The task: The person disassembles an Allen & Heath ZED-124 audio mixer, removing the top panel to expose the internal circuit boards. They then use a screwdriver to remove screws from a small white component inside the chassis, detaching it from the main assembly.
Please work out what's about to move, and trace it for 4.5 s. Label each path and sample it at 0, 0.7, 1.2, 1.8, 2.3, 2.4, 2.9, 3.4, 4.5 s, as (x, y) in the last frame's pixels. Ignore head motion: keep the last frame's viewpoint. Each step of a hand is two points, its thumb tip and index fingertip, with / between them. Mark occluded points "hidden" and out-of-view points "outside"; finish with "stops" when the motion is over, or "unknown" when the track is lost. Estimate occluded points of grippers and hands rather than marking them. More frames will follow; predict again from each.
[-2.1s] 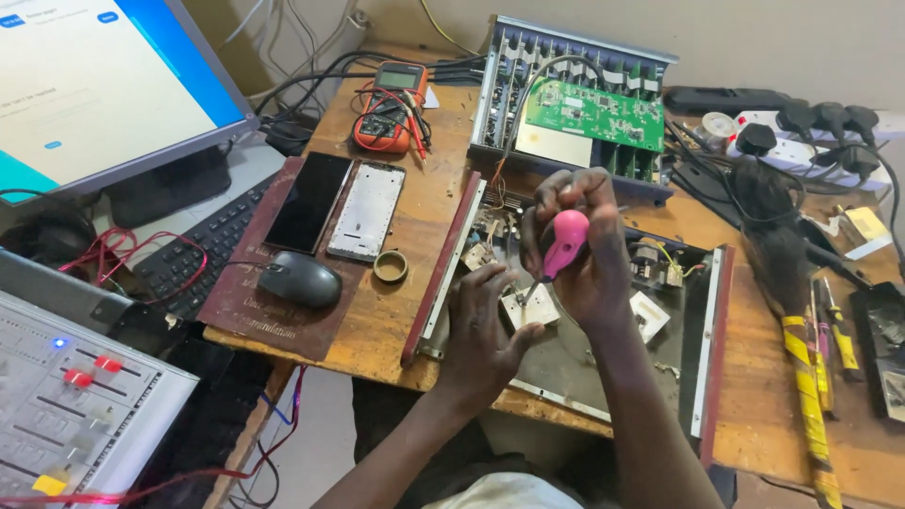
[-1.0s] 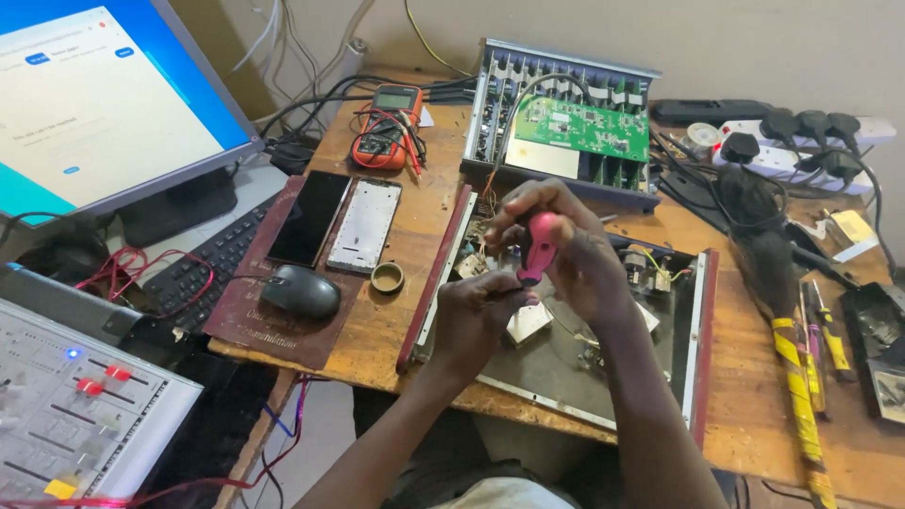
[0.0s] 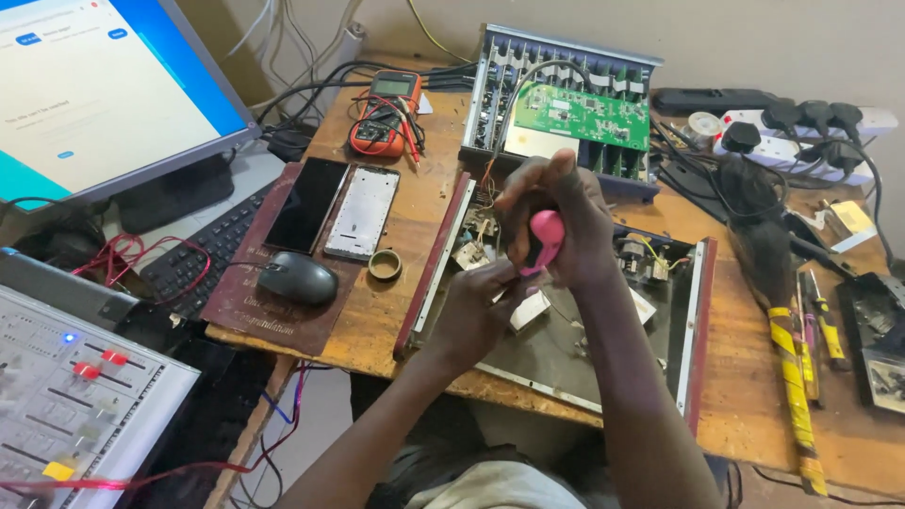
pink-handled screwdriver: (539, 260) (535, 255) (565, 238) (586, 235) (537, 226) (548, 225) (516, 207) (519, 222) (510, 224)
metal heat sink with attached circuit board: (471, 256) (471, 256) (471, 256) (471, 256) (471, 256) (471, 256) (471, 256) (488, 279) (488, 279)
left hand: (535, 286)/(537, 283) (540, 281)/(525, 277) (512, 305)/(512, 296) (436, 262)/(436, 258) (356, 234)/(359, 223) (371, 237)/(375, 220) (486, 298)/(459, 251) (498, 309)/(467, 271) (497, 304)/(466, 271)
right hand: (568, 155)/(493, 196) (514, 231)/(506, 169) (551, 206)/(571, 173) (581, 196)/(609, 163) (535, 198)/(560, 166) (548, 196)/(573, 166) (515, 167)/(536, 156) (512, 181)/(533, 170) (501, 184)/(522, 173)

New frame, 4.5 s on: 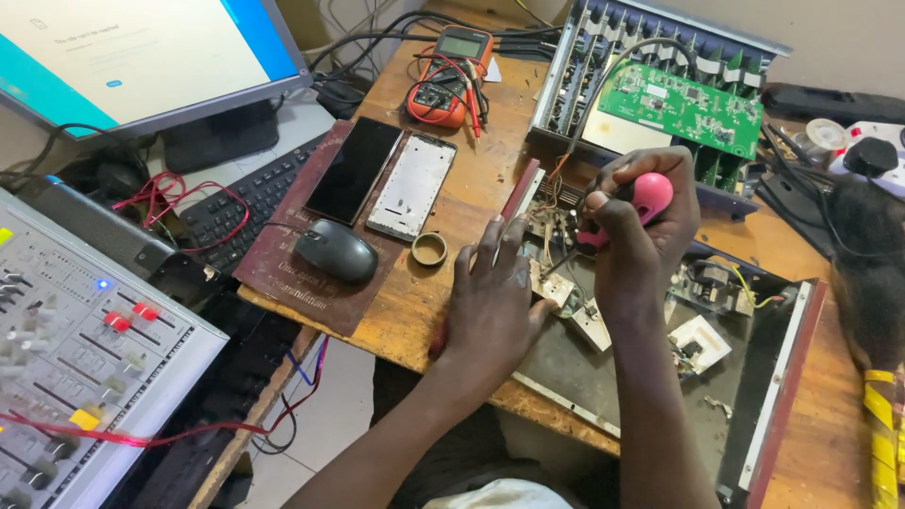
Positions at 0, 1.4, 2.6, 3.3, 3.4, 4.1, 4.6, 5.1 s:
pink-handled screwdriver: (597, 233) (589, 231) (559, 198) (547, 198) (543, 208) (557, 208) (568, 198) (562, 198)
left hand: (551, 310)/(521, 268) (574, 257)/(572, 237) (588, 239)/(565, 229) (568, 231)/(552, 199) (576, 228)/(563, 191) (567, 242)/(555, 228) (573, 244)/(565, 220) (581, 242)/(562, 242)
right hand: (596, 184)/(623, 174) (634, 110)/(577, 167) (506, 184)/(514, 156) (511, 202)/(523, 173) (521, 207)/(530, 159) (547, 215)/(550, 167) (567, 207)/(568, 163) (567, 203)/(583, 152)

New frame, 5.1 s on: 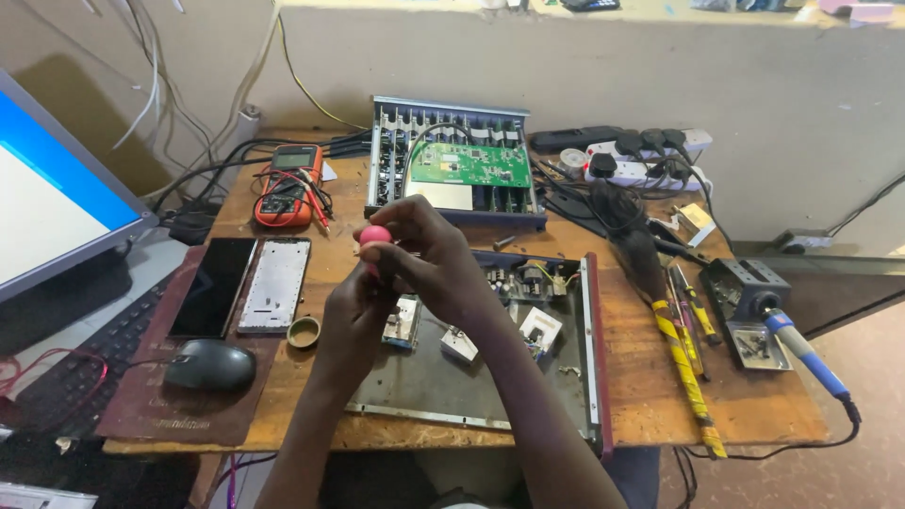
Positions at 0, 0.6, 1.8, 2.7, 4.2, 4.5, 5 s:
pink-handled screwdriver: (375, 250) (402, 253) (419, 248) (449, 242) (550, 333) (540, 332) (468, 321)
finned aluminium heat sink: (458, 345) (458, 345) (458, 345) (458, 345) (458, 345) (458, 345) (437, 338)
metal heat sink with attached circuit board: (402, 321) (402, 321) (397, 320) (374, 323) hidden (413, 311) (412, 310)
left hand: (406, 279)/(399, 285) (416, 285)/(410, 269) (398, 329)/(406, 318) (270, 292)/(273, 289) (430, 329)/(440, 306) (484, 371)/(436, 321) (438, 367)/(434, 315)
right hand: (366, 252)/(370, 215) (375, 251)/(391, 221) (442, 214)/(431, 183) (479, 202)/(478, 169) (524, 278)/(534, 266) (500, 305)/(510, 297) (441, 336)/(440, 311)

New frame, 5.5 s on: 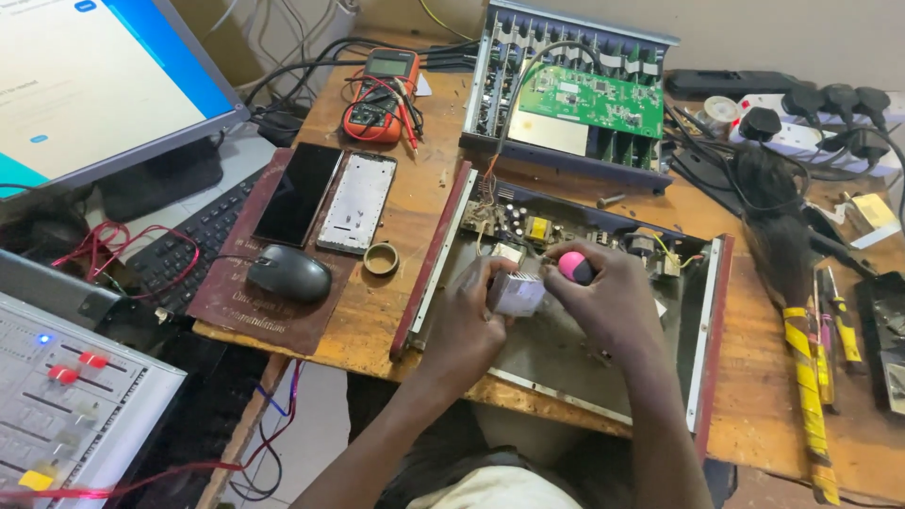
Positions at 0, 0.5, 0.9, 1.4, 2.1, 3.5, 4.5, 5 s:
pink-handled screwdriver: (577, 271) (615, 286) (601, 308) (755, 312) (704, 309) hidden hidden (719, 344)
finned aluminium heat sink: (516, 294) (528, 299) (545, 301) (537, 331) (575, 343) stops
white square heat sink: (658, 307) (658, 307) (658, 307) (658, 307) (658, 307) (628, 289) (649, 279) (602, 300)
small blue circuit board: (606, 341) (606, 341) (606, 341) (606, 341) (606, 341) (615, 306) (586, 269) (572, 258)
left hand: (509, 318)/(517, 271) (513, 319)/(514, 286) (534, 316)/(528, 262) (512, 349)/(529, 317) (458, 297)/(442, 249) (611, 323)/(605, 294) (610, 282)/(604, 277) (579, 277)/(588, 252)
right hand: (545, 280)/(541, 264) (574, 290)/(569, 255) (569, 325)/(554, 287) (780, 267)/(805, 217) (666, 279)/(702, 251) (623, 322)/(639, 278) (640, 307)/(657, 251) (606, 330)/(605, 286)

